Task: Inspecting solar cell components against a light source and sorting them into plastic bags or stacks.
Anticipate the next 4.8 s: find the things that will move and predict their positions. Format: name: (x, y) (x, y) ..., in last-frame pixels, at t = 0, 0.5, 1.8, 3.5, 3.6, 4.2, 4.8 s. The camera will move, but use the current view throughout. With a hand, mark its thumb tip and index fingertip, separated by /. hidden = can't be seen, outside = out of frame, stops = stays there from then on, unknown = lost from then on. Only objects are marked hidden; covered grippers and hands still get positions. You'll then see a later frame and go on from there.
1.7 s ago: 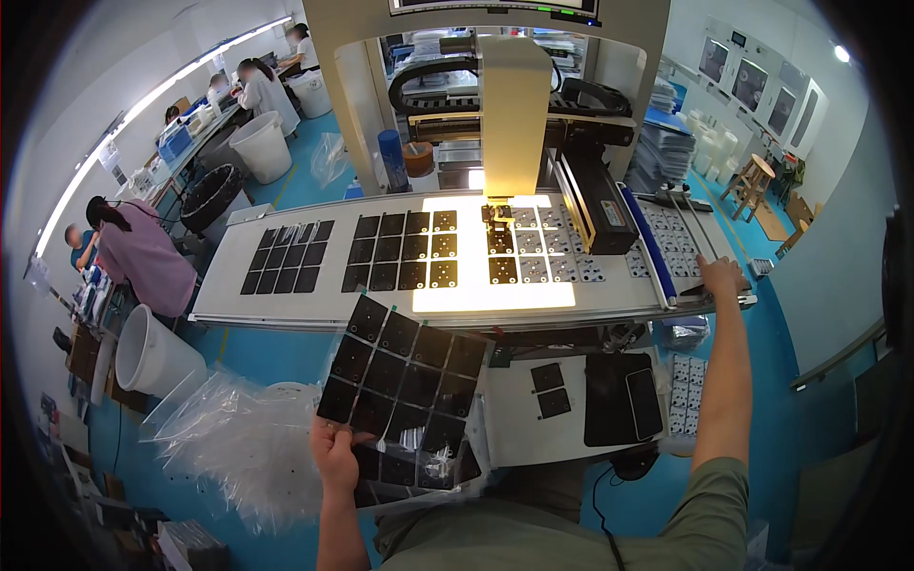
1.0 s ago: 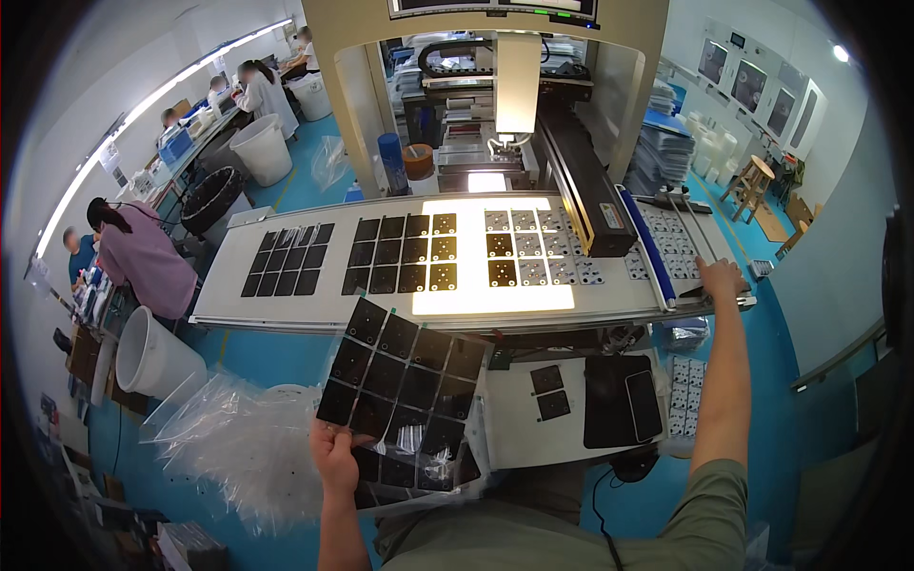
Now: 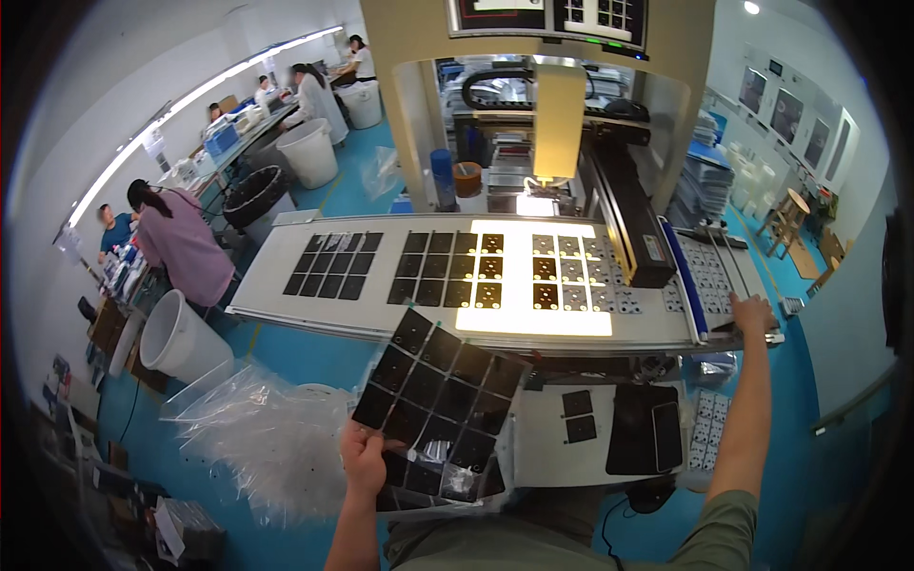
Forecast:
clear sheet of twelve black panels: (438, 388) (437, 392) (386, 388) (371, 387) (370, 386) (308, 362) (234, 238)
left hand: (382, 431)/(381, 405) (383, 429)/(379, 400) (339, 432)/(332, 411) (329, 429)/(329, 404) (329, 429)/(329, 404) (303, 425)/(295, 410) (226, 288)/(222, 275)

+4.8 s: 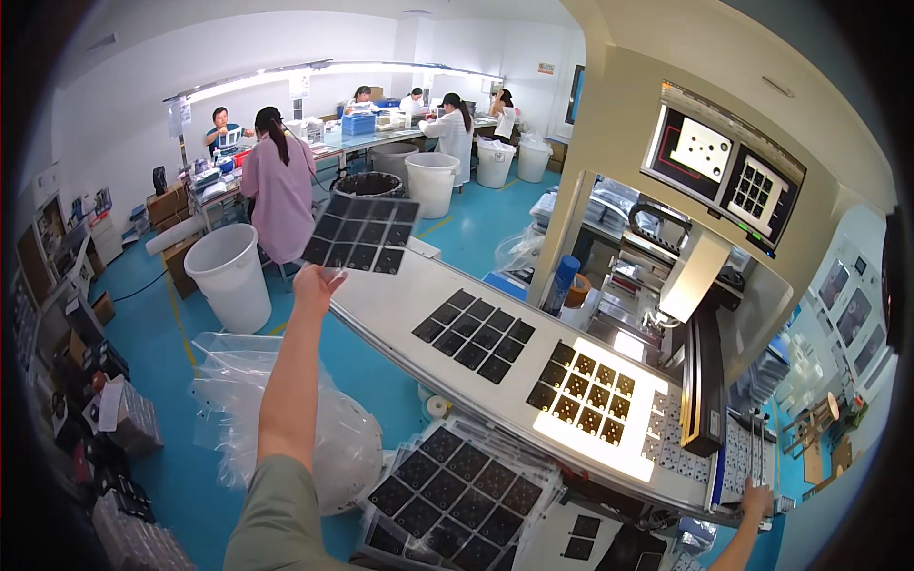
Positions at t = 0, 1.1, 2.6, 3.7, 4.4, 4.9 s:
clear sheet of twelve black panels: (361, 233) (384, 281) stops
left hand: (324, 270)/(327, 255) (387, 312)/(357, 292) (382, 314)/(351, 293) outside/(578, 558) (594, 570)/(590, 559) (604, 569)/(595, 561)

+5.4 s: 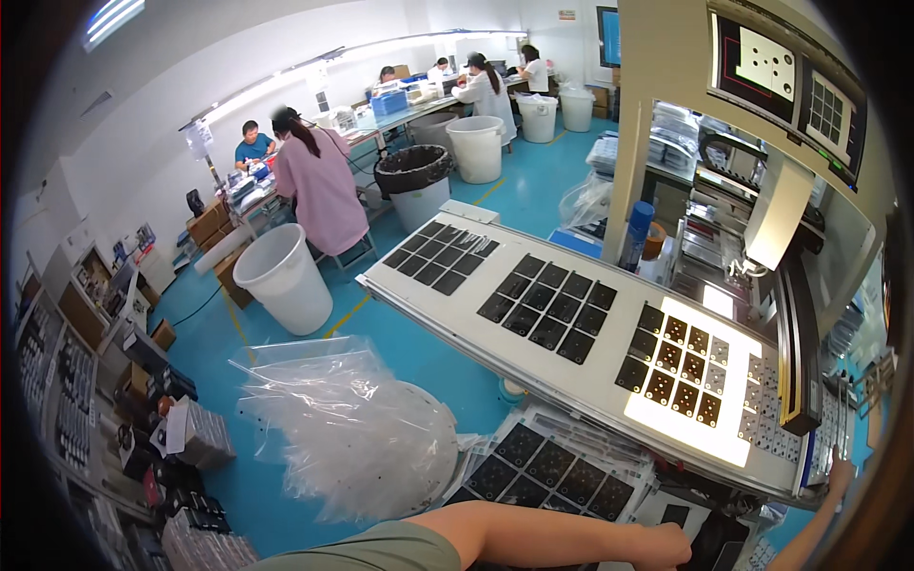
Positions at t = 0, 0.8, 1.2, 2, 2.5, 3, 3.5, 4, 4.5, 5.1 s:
sheet of white panels with black dots: (825, 435) (825, 435) (825, 435) (825, 435) (825, 435) (837, 441) (842, 449) hidden hidden hidden
left hand: outside/(670, 565) (670, 560)/(663, 547) (675, 559)/(669, 547) (665, 564)/(662, 551) (659, 567)/(655, 553) (664, 565)/(657, 552) (670, 565)/(663, 552) (676, 562)/(672, 550) (668, 560)/(665, 549) (689, 570)/(686, 562)
right hand: (843, 447)/(845, 466) (840, 442)/(845, 464) (839, 442)/(842, 466) (838, 443)/(844, 464) (837, 445)/(844, 464) (835, 462)/(840, 475) (846, 467)/(848, 472) unknown

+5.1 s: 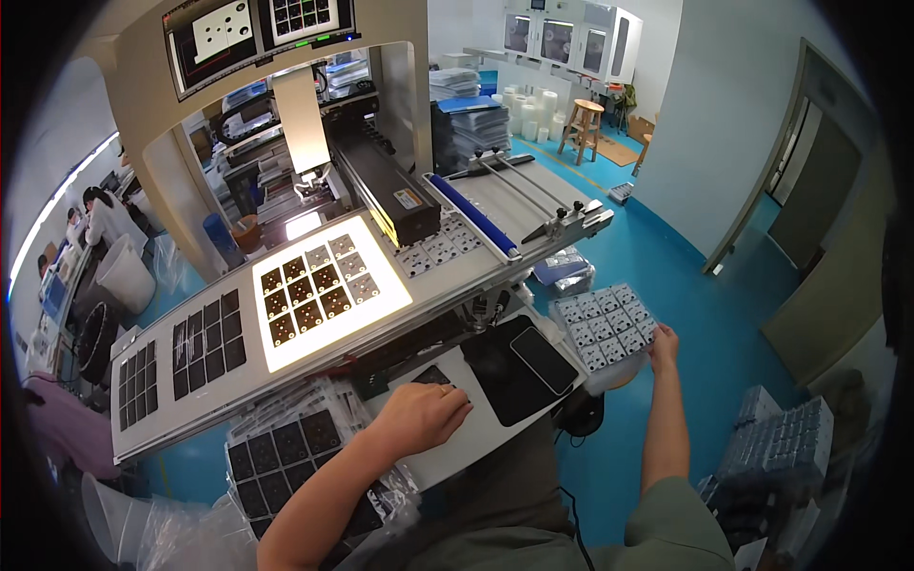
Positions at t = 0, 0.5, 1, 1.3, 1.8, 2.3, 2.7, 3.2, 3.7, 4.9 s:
sheet of white panels with black dots: (606, 324) (589, 343) stops
black panel sheet in clear plastic bag: (291, 465) (291, 465) (291, 465) (291, 465) (291, 465) (291, 465) (312, 482) (321, 483) stops
left hand: (470, 411)/(455, 410) (468, 435)/(452, 414) (396, 515)/(358, 467) (407, 526)/(365, 471) (396, 525)/(376, 488) (392, 525)/(375, 487) (387, 531)/(368, 503) (423, 520)/(402, 490) (425, 525)/(409, 492) (421, 526)/(409, 497)
right hand: (657, 327)/(656, 324) (657, 299)/(666, 293) (536, 306)/(533, 301) (439, 407)/(435, 399) (428, 470)/(424, 464) (419, 502)/(427, 503) (420, 495)/(437, 495) (424, 520)/(422, 520) (420, 515)/(431, 523) (420, 516)/(439, 525)

